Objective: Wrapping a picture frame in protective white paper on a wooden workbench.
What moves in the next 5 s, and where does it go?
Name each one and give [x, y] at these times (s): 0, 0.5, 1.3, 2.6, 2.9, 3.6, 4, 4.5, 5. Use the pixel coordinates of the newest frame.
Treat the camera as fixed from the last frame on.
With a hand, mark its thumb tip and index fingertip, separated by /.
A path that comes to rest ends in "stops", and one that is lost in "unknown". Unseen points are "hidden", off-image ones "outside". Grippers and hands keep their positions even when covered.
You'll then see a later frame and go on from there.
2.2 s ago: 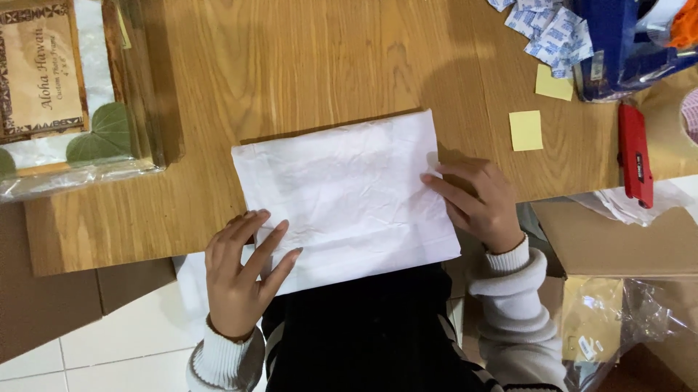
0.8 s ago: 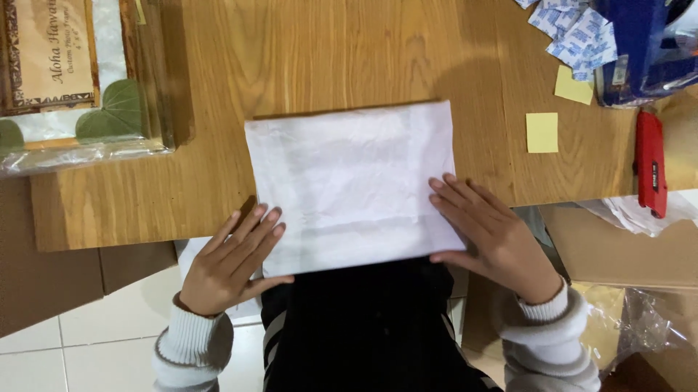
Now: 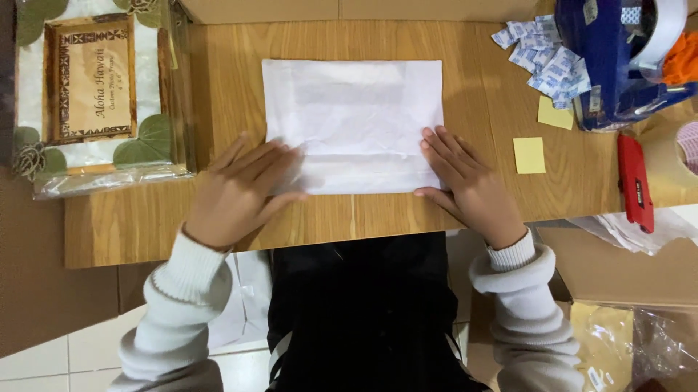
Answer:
left hand: [310, 193]/[301, 154] [332, 148]/[341, 133] [329, 148]/[339, 132] [302, 74]/[306, 41] [317, 99]/[309, 57] [315, 102]/[281, 61] [320, 106]/[281, 60] [322, 115]/[282, 63] [317, 115]/[280, 58]
right hand: [412, 188]/[417, 143] [408, 187]/[415, 142] [343, 195]/[346, 159] [388, 171]/[403, 138] [391, 171]/[404, 138] [403, 156]/[408, 142] [350, 108]/[355, 58] [400, 99]/[413, 57] [395, 99]/[411, 52]

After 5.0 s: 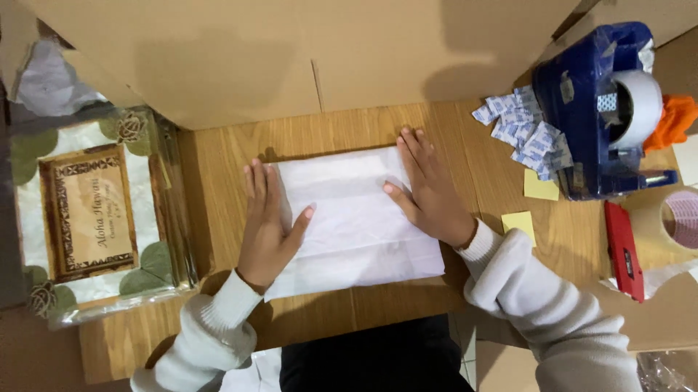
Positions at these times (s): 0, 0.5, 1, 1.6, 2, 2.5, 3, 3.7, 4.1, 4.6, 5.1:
left hand: [310, 211]/[268, 164] [307, 211]/[268, 163] [278, 198]/[261, 158] [287, 204]/[272, 164] [296, 217]/[282, 172] [296, 235]/[287, 192] [316, 298]/[289, 255] [357, 286]/[339, 249] [330, 280]/[317, 249] [275, 253]/[258, 246] [263, 250]/[237, 234]
right hand: [385, 186]/[396, 138] [382, 184]/[395, 141] [381, 185]/[392, 139] [381, 189]/[392, 141] [382, 198]/[391, 153] [383, 283]/[398, 222] [386, 282]/[401, 231] stops

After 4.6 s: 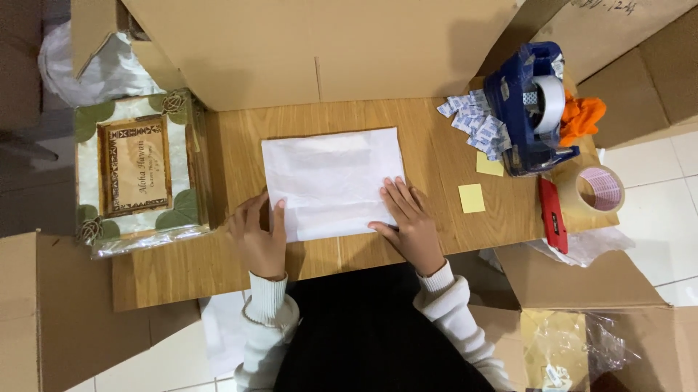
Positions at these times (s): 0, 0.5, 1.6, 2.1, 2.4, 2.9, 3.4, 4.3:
picture frame wrapped in white paper: [335, 185] [335, 185] [333, 181] [334, 167] [341, 172] stops
left hand: [281, 202]/[267, 195] [272, 197]/[252, 183] [310, 237]/[305, 202] [320, 233]/[313, 200] [321, 234]/[303, 194] stops
right hand: [366, 225]/[380, 189] [366, 224]/[380, 188] [366, 222]/[382, 193] [376, 206]/[391, 186] [523, 147]/[540, 147] [564, 114]/[560, 137] [563, 124]/[558, 141] [569, 141]/[584, 127]

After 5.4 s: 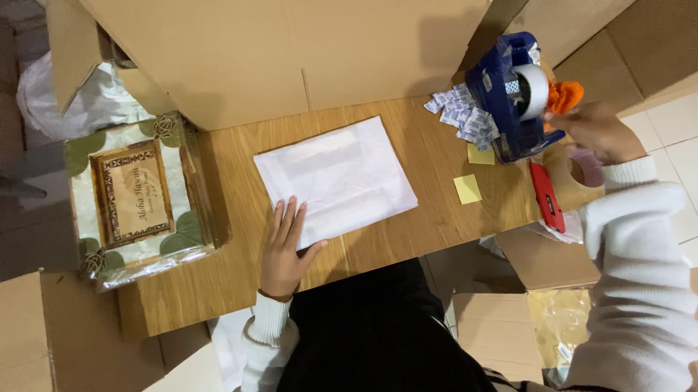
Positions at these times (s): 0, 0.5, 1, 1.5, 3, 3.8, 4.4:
strip of clear tape: hidden [550, 118] [553, 132] [551, 137] [548, 140] [547, 141] [549, 165]
right hand: [541, 113]/[546, 124] [557, 117]/[546, 125] [561, 134]/[556, 143] [560, 140]/[564, 152] [553, 138]/[548, 145] [551, 140]/[552, 157] [531, 161]/[527, 171]

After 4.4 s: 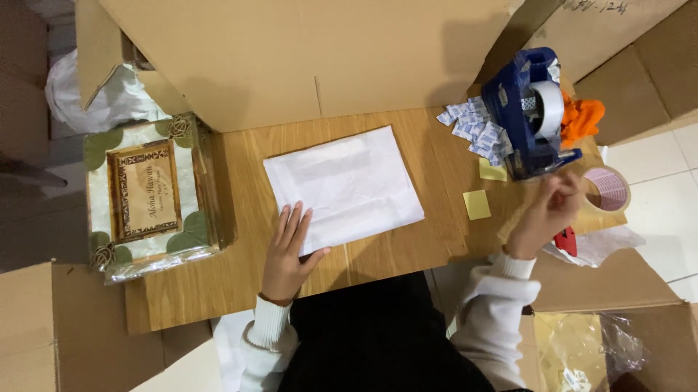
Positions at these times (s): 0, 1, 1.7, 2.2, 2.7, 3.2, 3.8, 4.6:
strip of clear tape: [569, 181] [388, 207] [382, 198] [385, 195] [362, 193] [350, 197] [347, 203] [346, 205]
left hand: [329, 248]/[310, 211] [329, 249]/[311, 211] [329, 249]/[310, 211] [329, 250]/[310, 211] [328, 249]/[309, 210] [326, 246]/[317, 213] [326, 245]/[320, 216] [341, 249]/[326, 211]
right hand: [550, 176]/[545, 185] [394, 210]/[385, 212] [381, 200]/[382, 193] [384, 199]/[384, 201] [363, 197]/[359, 197] [351, 198]/[350, 195] [349, 204]/[346, 200] [342, 207]/[347, 200]

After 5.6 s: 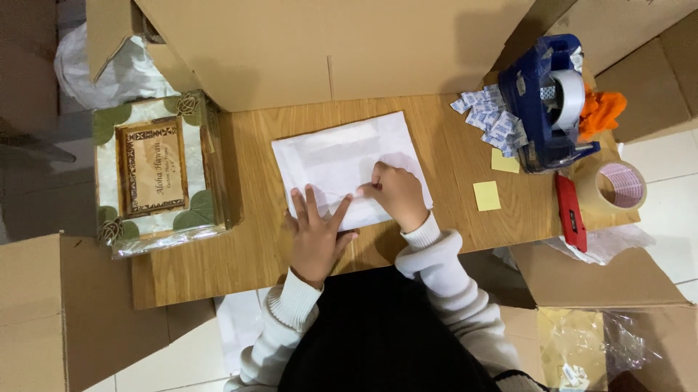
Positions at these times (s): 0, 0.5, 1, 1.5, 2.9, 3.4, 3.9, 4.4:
picture frame wrapped in white paper: [350, 173] [350, 173] [350, 173] [353, 180] [317, 234] outside [194, 382] [215, 341]
left hand: [357, 235]/[351, 195] [361, 229]/[346, 195] [343, 227]/[319, 195] [307, 205]/[290, 191] [271, 281]/[266, 271] outside outside [217, 365]/[223, 347]
right hand: [365, 191]/[375, 187] [359, 216]/[355, 193] [396, 201]/[394, 189] [414, 182]/[424, 165] [433, 178]/[413, 171] [408, 185]/[399, 178] [399, 187]/[394, 184] [399, 185]/[390, 187]

